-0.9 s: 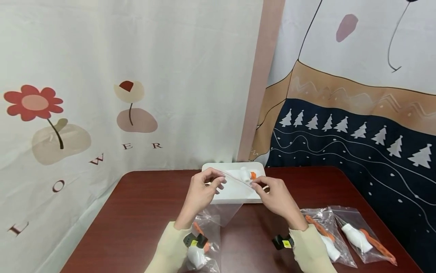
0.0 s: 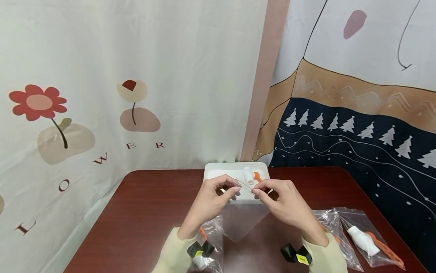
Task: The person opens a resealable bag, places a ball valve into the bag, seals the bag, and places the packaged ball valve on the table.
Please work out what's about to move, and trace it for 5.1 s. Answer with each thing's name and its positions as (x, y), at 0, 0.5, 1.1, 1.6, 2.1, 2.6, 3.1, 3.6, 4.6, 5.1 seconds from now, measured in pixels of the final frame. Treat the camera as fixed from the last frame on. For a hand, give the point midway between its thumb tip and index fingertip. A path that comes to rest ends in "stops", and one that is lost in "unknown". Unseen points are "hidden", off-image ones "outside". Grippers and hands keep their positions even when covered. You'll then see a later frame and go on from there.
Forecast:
clear resealable plastic bag: (243, 212) (245, 208) (244, 200) (246, 199) (245, 200) (246, 202) (247, 201) (244, 204) stops
left hand: (235, 189) (233, 185) (242, 200) (242, 199) (241, 199) (237, 201) (233, 203) (222, 202) (218, 201) (228, 198)
right hand: (248, 194) (249, 195) (244, 198) (242, 205) (242, 198) (240, 197) (249, 199) (252, 202) (255, 203) (256, 199)

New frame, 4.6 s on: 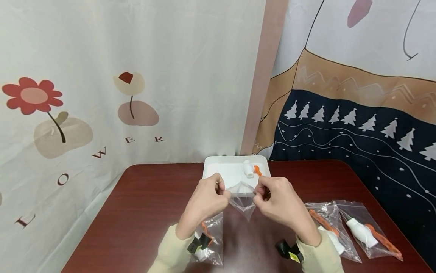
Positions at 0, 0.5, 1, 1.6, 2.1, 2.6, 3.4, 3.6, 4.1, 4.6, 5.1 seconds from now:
clear resealable plastic bag: (243, 201) (244, 201) (238, 202) (234, 205) (225, 200) stops
left hand: (218, 195) (228, 193) (225, 191) (226, 186) (217, 181) (217, 180) (220, 183) stops
right hand: (254, 197) (255, 193) (256, 194) (249, 196) (246, 185) (245, 175) (244, 168) stops

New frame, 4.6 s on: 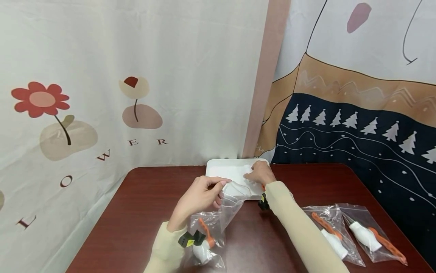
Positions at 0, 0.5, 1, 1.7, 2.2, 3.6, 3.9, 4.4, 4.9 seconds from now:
clear resealable plastic bag: (230, 204) (229, 204) (229, 204) (229, 204) (230, 203) (234, 209) (235, 211) (234, 211) (231, 207)
white ball valve with orange handle: (251, 171) (252, 172) (254, 171) (257, 169) (259, 168) (250, 184) (246, 187) (243, 192) (240, 198)
right hand: (243, 174) (244, 171) (246, 171) (251, 170) (253, 168) (245, 184) (242, 189) (238, 195) (235, 201)

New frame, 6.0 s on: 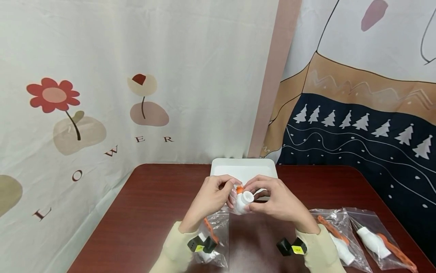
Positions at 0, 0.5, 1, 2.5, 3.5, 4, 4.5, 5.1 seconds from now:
clear resealable plastic bag: (237, 202) (237, 197) (237, 195) (248, 200) (245, 197) (246, 198) (241, 198) (243, 203)
white ball valve with orange handle: (243, 200) (240, 196) (238, 196) (243, 199) (241, 196) (242, 197) (245, 203) (247, 209)
left hand: (233, 185) (230, 180) (230, 178) (227, 188) (226, 183) (225, 180) (233, 184) (236, 186)
right hand: (239, 202) (240, 195) (240, 203) (257, 190) (260, 185) (261, 186) (250, 187) (240, 195)

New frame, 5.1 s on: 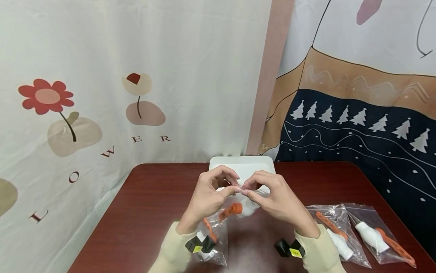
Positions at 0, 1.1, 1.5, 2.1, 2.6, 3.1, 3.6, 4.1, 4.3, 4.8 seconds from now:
clear resealable plastic bag: (240, 202) (239, 201) (241, 203) (242, 201) (240, 199) (240, 196) (239, 194) (235, 193) (234, 191) (238, 197)
white ball valve with orange handle: (245, 207) (243, 207) (243, 209) (246, 206) (244, 204) (244, 200) (243, 198) (239, 195) (237, 194) (241, 203)
left hand: (233, 185) (232, 185) (233, 186) (237, 188) (234, 185) (229, 180) (226, 178) (220, 175) (218, 174) (231, 183)
right hand: (237, 194) (236, 193) (237, 194) (240, 194) (239, 190) (244, 187) (248, 186) (252, 185) (253, 185) (240, 191)

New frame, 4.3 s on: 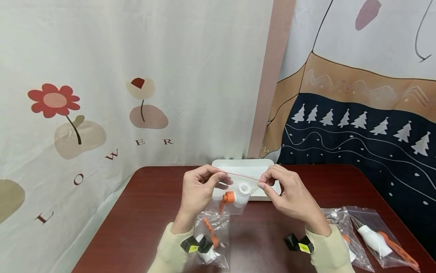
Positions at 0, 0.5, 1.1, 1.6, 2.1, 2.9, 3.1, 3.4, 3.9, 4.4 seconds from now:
clear resealable plastic bag: (236, 193) (240, 199) (243, 204) (241, 199) (235, 193) (238, 195) (238, 196) (240, 196) (249, 205) (259, 222)
white ball valve with orange handle: (239, 196) (243, 204) (247, 208) (244, 204) (236, 198) (242, 197) (242, 198) (244, 198) (256, 204) (265, 216)
left hand: (220, 176) (233, 185) (239, 188) (232, 181) (220, 175) (228, 178) (228, 177) (225, 173) (234, 185) (242, 214)
right hand: (255, 186) (242, 192) (240, 193) (244, 192) (248, 190) (251, 187) (249, 188) (250, 184) (256, 183) (265, 196)

